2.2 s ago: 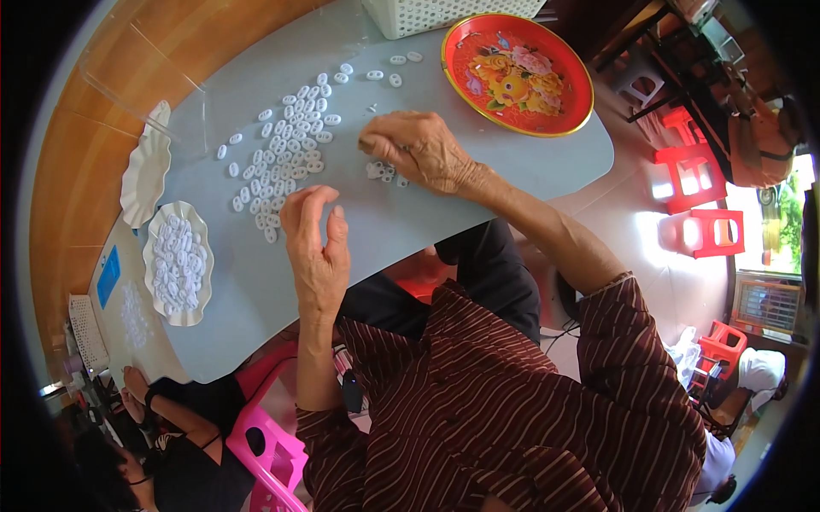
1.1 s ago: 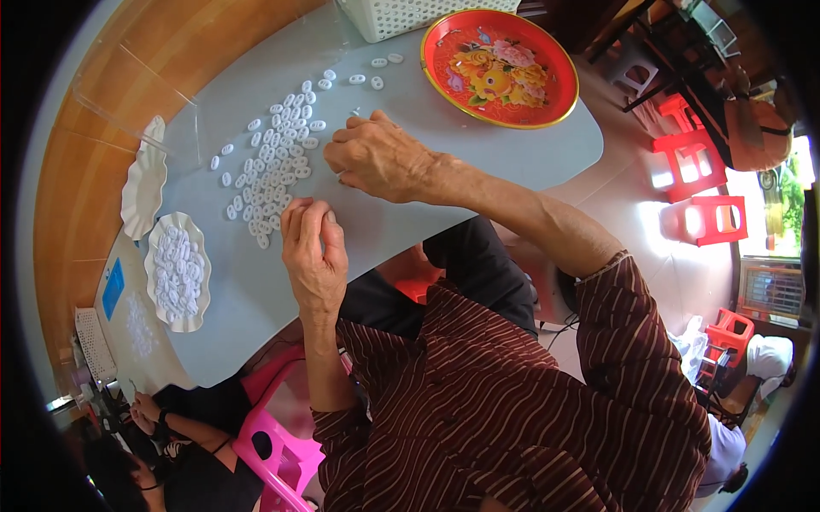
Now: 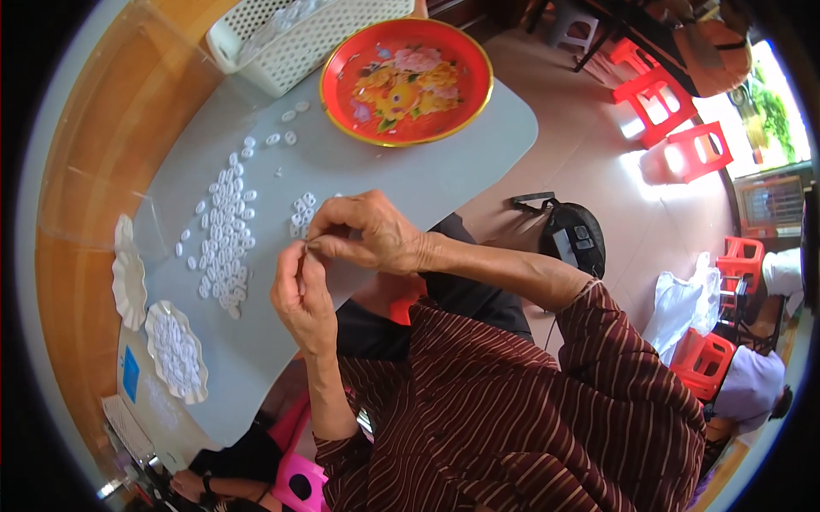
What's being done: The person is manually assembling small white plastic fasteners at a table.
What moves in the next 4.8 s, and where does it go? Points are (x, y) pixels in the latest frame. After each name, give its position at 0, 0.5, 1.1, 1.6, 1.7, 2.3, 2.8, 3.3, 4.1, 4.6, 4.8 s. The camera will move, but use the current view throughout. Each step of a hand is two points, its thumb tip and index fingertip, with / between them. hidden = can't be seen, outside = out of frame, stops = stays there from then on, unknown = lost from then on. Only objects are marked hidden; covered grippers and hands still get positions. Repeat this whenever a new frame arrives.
white two-hole plastic fastener base: (307, 247) (332, 247) (342, 249) (344, 247) (340, 250) (344, 244) (345, 245) (346, 245) (321, 238) (330, 218) (331, 217)
left hand: (308, 254)/(307, 244) (327, 252)/(330, 246) (336, 253)/(339, 250) (338, 253)/(340, 249) (335, 255)/(337, 251) (340, 249)/(341, 247) (341, 250)/(341, 248) (341, 248)/(343, 248) (317, 244)/(324, 236) (328, 222)/(334, 218) (330, 221)/(334, 217)
right hand: (321, 246)/(319, 234) (367, 72)/(364, 67) (374, 65)/(374, 65) (371, 70)/(371, 70) (368, 77)/(369, 76) (387, 75)/(387, 68) (373, 84)/(372, 79) (368, 88)/(371, 80) (328, 197)/(324, 199) (334, 203)/(321, 185) (335, 203)/(323, 185)

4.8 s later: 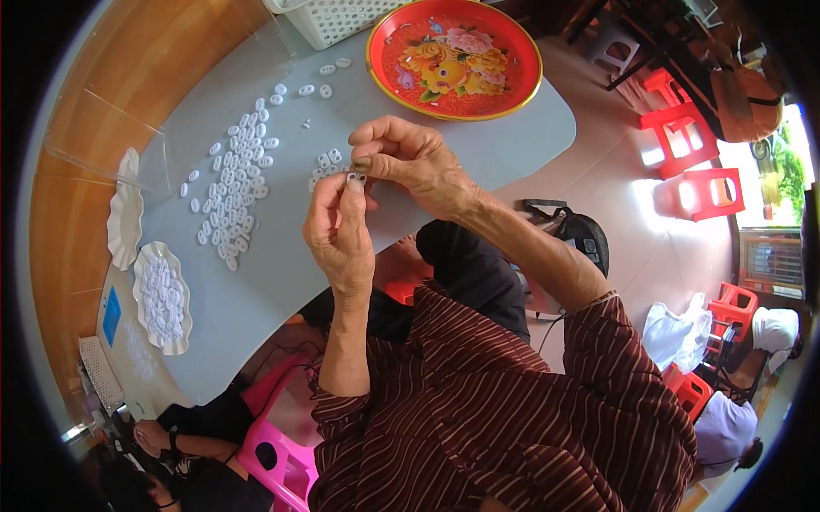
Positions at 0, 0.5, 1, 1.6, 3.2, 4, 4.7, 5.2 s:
left hand: (355, 181)/(359, 179) (354, 181)/(359, 182) (351, 190)/(357, 191) (346, 193)/(351, 196) (259, 167)/(261, 151) (340, 177)/(342, 174) (325, 160)/(342, 169) (335, 162)/(338, 176)
right hand: (365, 163)/(355, 143) (367, 165)/(355, 147) (359, 180)/(356, 185) (353, 179)/(359, 186) (359, 183)/(359, 181) (364, 167)/(362, 172) (361, 180)/(357, 160) (360, 187)/(355, 157)

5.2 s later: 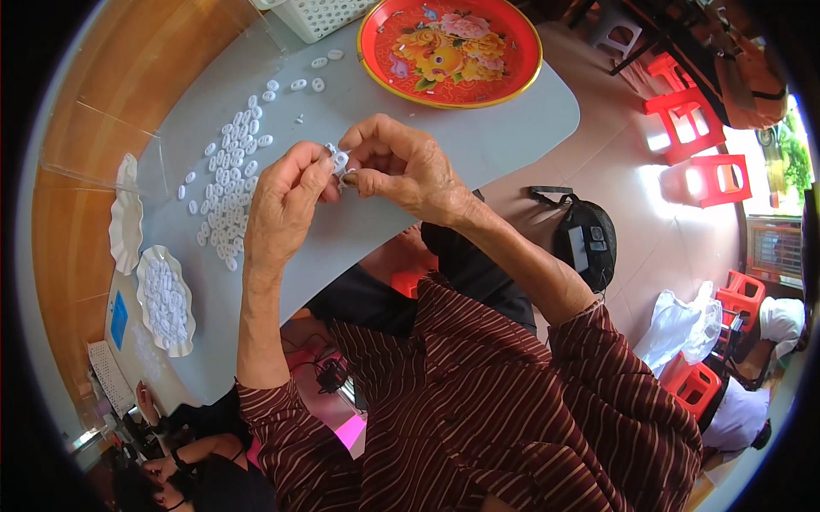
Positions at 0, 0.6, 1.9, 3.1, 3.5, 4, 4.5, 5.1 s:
white oval plastic fastener cap: (340, 159) (338, 161) (344, 174) (352, 180) (349, 167) hidden hidden hidden
left hand: (328, 157)/(332, 171) (328, 160)/(331, 169) (330, 167)/(333, 178) (332, 173)/(342, 189) (339, 172)/(343, 184) (312, 196)/(335, 207) (278, 205)/(305, 208) (283, 198)/(304, 202)
right hand: (355, 181)/(349, 151) (350, 182)/(343, 156) (345, 201)/(345, 163) (350, 193)/(355, 176) (360, 171)/(351, 165) outside (288, 140)/(293, 132) (327, 152)/(323, 150)

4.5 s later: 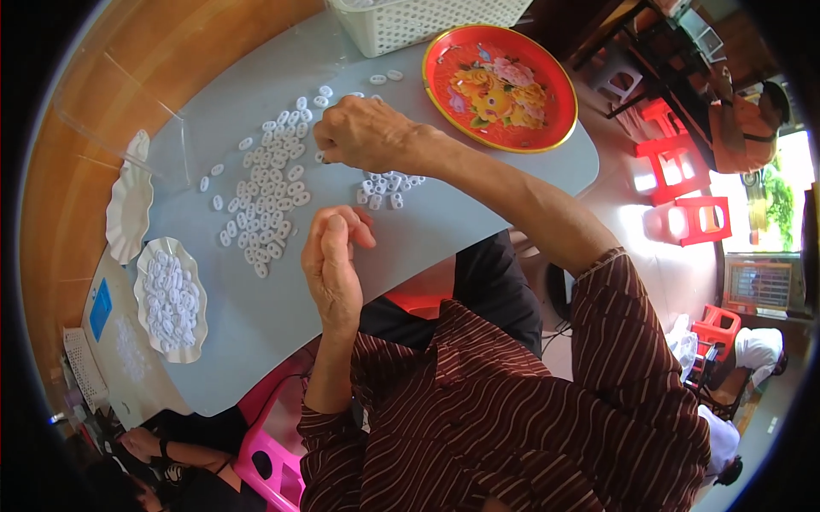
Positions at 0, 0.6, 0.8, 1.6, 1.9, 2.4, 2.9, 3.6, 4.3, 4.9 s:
white two-hole plastic fastener base: hidden hidden hidden (386, 225) (393, 230) (400, 237) stops
left hand: (334, 218)/(359, 224) (337, 212)/(356, 219) (344, 202)/(358, 208) (384, 227)/(391, 233) (393, 233)/(396, 236) (399, 238)/(399, 240) stops
right hand: (334, 152)/(338, 144) (374, 171)/(369, 169) (369, 171)/(359, 168) (440, 123)/(436, 121) (459, 60)/(452, 55) (456, 55)/(454, 53) (453, 65)/(456, 64) (476, 63)/(472, 59) (472, 73)/(477, 65) (483, 80)/(481, 76)

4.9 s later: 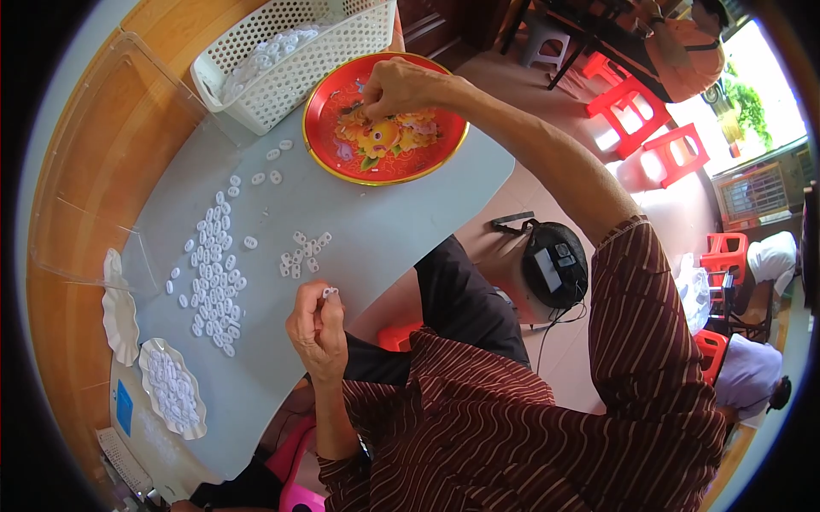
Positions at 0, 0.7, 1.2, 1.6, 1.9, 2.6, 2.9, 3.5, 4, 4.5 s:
white two-hole plastic fastener base: (329, 292) (333, 292) (333, 293) (334, 295) (333, 296) (333, 294) (331, 295) (327, 293) (336, 275) (275, 285)
left hand: (331, 294)/(331, 296) (332, 296)/(332, 298) (333, 297)/(332, 299) (335, 300)/(334, 300) (336, 300)/(333, 300) (332, 299)/(332, 297) (330, 298)/(332, 298) (329, 296)/(327, 296) (334, 282)/(331, 281) (274, 294)/(278, 292)
right hand: (375, 111)/(373, 107) (363, 102)/(366, 99) (367, 92)/(364, 93) (343, 87)/(337, 85) (352, 87)/(350, 86) (376, 67)/(380, 68) (399, 64)/(405, 65) (434, 95)/(433, 90) (399, 88)/(404, 85) (367, 196)/(364, 197)

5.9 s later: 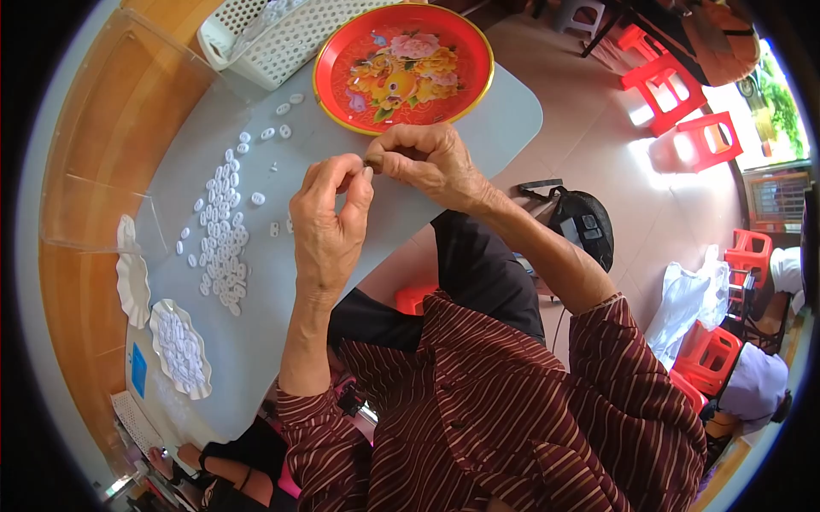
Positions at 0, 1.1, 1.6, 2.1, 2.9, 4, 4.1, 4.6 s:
left hand: (364, 174)/(356, 166) (362, 167)/(360, 177) (355, 160)/(370, 185) (352, 151)/(356, 172) (381, 123)/(378, 125) (385, 82)/(388, 84) (382, 81)/(385, 82) (365, 115)/(362, 105)
right hand: (375, 160)/(379, 166) (389, 161)/(386, 166) (388, 157)/(389, 166) (402, 114)/(403, 110) (402, 113)/(398, 110) (409, 94)/(406, 97) (408, 100)/(406, 102) (419, 93)/(421, 92)

